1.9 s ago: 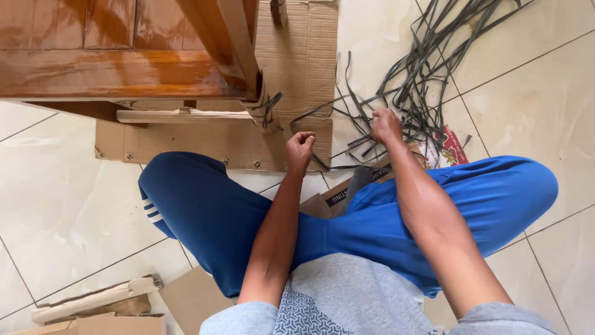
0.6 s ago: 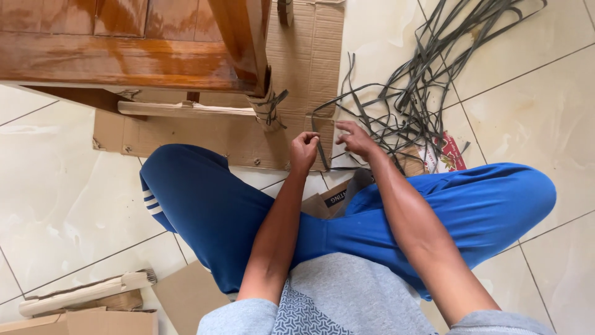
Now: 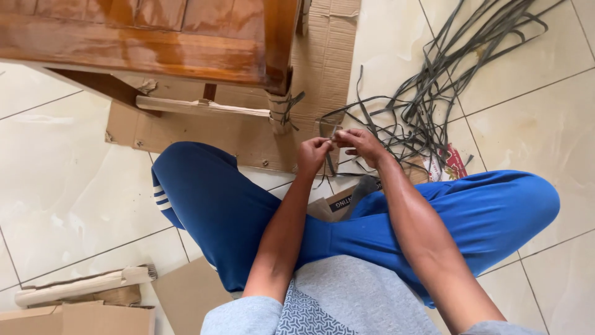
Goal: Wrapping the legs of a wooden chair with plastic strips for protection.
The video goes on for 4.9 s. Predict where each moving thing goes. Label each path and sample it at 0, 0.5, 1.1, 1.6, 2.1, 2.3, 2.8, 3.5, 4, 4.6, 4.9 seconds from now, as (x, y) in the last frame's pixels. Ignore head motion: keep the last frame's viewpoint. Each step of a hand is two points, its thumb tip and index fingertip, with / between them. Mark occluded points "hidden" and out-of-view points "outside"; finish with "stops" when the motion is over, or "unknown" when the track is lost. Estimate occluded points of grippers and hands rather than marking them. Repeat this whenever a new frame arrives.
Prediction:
short dark plastic strip: (334, 135) (328, 118) (298, 128) (290, 135) (283, 134) (282, 134) (285, 133) (281, 135) (267, 148) hidden hidden
left hand: (329, 141)/(330, 141) (301, 139)/(290, 136) (288, 144)/(282, 130) (283, 143)/(278, 129) (275, 143)/(267, 122) (281, 138)/(280, 126) (270, 135)/(268, 133) (279, 133)/(280, 133) (275, 143)/(276, 140) (269, 159)/(265, 152) (276, 160)/(275, 148)
right hand: (341, 133)/(335, 137) (335, 114)/(329, 120) (309, 119)/(306, 115) (307, 120)/(306, 119) (301, 119)/(300, 112) (293, 117)/(292, 112) (307, 108)/(302, 108) (288, 143)/(287, 142) (260, 152)/(266, 151) (251, 162)/(251, 154) (239, 158)/(242, 157)

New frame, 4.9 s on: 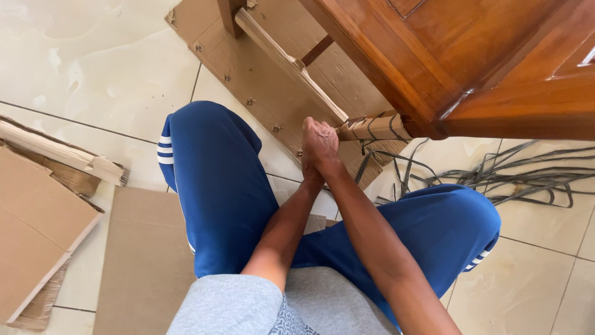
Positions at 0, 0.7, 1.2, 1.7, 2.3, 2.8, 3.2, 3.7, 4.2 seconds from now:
left hand: (314, 147)/(319, 137) (320, 145)/(330, 135) (339, 149)/(338, 142) (338, 154)/(338, 149) (339, 156)/(340, 146) (341, 151)/(339, 147) (334, 149)/(333, 146) stops
right hand: (304, 127)/(307, 128) (312, 141)/(313, 139) (370, 143)/(366, 142) (367, 122)/(344, 124) (361, 132)/(358, 132) (359, 146)/(360, 142) (361, 146)/(364, 141) (364, 154)/(368, 146) (368, 159)/(368, 155)

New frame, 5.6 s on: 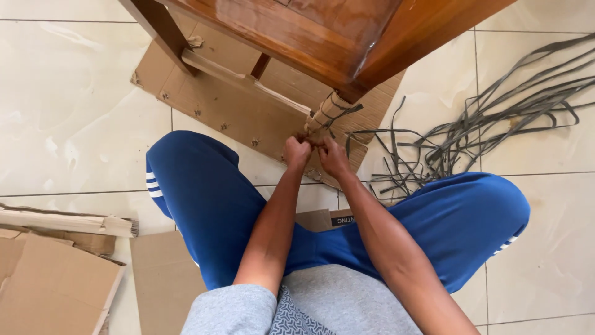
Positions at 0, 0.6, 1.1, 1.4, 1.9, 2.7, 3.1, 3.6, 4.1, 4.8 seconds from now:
left hand: (310, 140)/(306, 137) (314, 142)/(314, 145) (313, 141)/(314, 141) (315, 145)/(316, 144) (309, 140)/(307, 140) (308, 144)/(308, 140) (310, 137)/(306, 136) stops
right hand: (320, 147)/(320, 142) (315, 151)/(313, 150) (317, 135)/(318, 136) (316, 132)/(320, 134) (311, 137)/(315, 137) (317, 140)/(316, 134) (315, 137)/(315, 133) (314, 134)/(315, 132) (314, 133)/(315, 129) (312, 138)/(310, 134)

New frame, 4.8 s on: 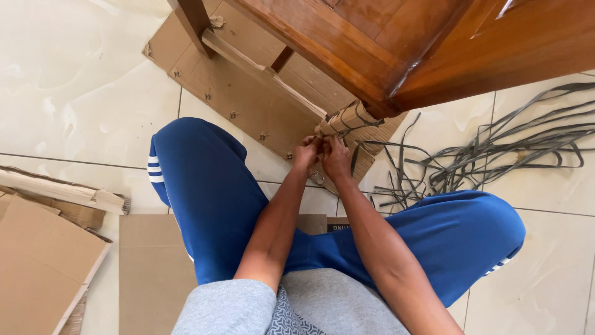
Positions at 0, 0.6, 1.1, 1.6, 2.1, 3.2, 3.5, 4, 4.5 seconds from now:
left hand: (320, 137)/(321, 139) (321, 140)/(317, 144) (315, 134)/(315, 141) (319, 136)/(322, 138) (320, 136)/(320, 137) (316, 135)/(313, 141) (314, 134)/(310, 139) (310, 135)/(304, 140) (308, 142)/(302, 147)
right hand: (326, 144)/(325, 140) (327, 145)/(326, 140) (327, 142)/(330, 139) (326, 140)/(329, 140) (325, 142)/(325, 139) (330, 143)/(335, 141) (332, 144)/(336, 141) stops

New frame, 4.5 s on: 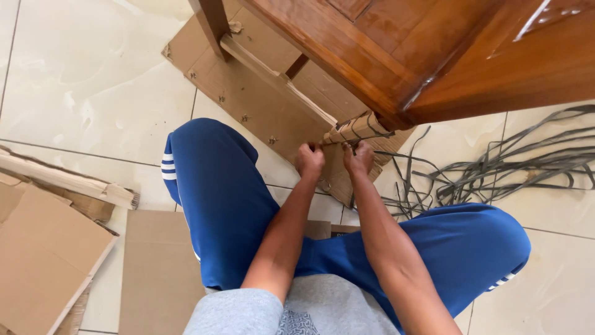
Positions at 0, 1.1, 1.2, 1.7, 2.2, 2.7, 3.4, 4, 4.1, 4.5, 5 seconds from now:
varnished wooden chair: (386, 35) (386, 35) (386, 35) (383, 5) outside outside outside (351, 14) (340, 14) outside outside
short dark plastic strip: (334, 143) (414, 153) stops
short dark plastic strip: hidden hidden hidden hidden hidden hidden hidden hidden hidden (425, 172) (409, 176)
left hand: (319, 145)/(313, 150) (319, 120)/(319, 124) (318, 108)/(319, 111) (313, 47)/(327, 13) (318, 19)/outside outside (335, 33)/outside (341, 115)/(380, 86) (381, 138)/(415, 124) (405, 188)/(414, 184) (366, 196)/(370, 192)
right hand: (344, 143)/(352, 144) (390, 129)/(389, 133) (411, 121)/(407, 124) (411, 111)/(475, 82) (439, 84)/(466, 74) (511, 60)/(538, 47) (521, 77)/(550, 60) (525, 136)/(557, 109) (521, 143)/(530, 119) (416, 185)/(419, 183) (397, 191)/(401, 185)

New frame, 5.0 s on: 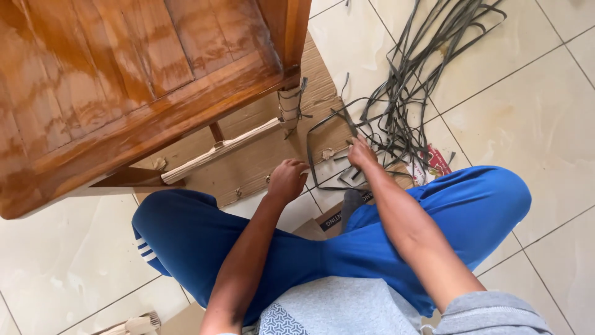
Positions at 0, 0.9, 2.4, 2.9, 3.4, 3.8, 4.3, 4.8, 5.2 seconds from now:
short dark plastic strip: (350, 126) (285, 168) (276, 164) (269, 156) (267, 158) (266, 158) (258, 137) (254, 121) (255, 121)
left hand: (306, 174)/(308, 168) (279, 149)/(284, 147) (242, 128)/(242, 121) (244, 131)/(244, 127) (253, 124)/(246, 123) (256, 123)/(246, 121) (252, 121)/(250, 119) (254, 123)/(251, 115) (252, 124)/(250, 123)
right hand: (350, 146)/(351, 138) (291, 176)/(297, 182) (270, 148)/(271, 150) (266, 136)/(264, 138) (263, 141)/(263, 143) (259, 139)/(258, 143) (257, 131)/(256, 139) (254, 99)/(253, 108) (242, 95)/(243, 86)

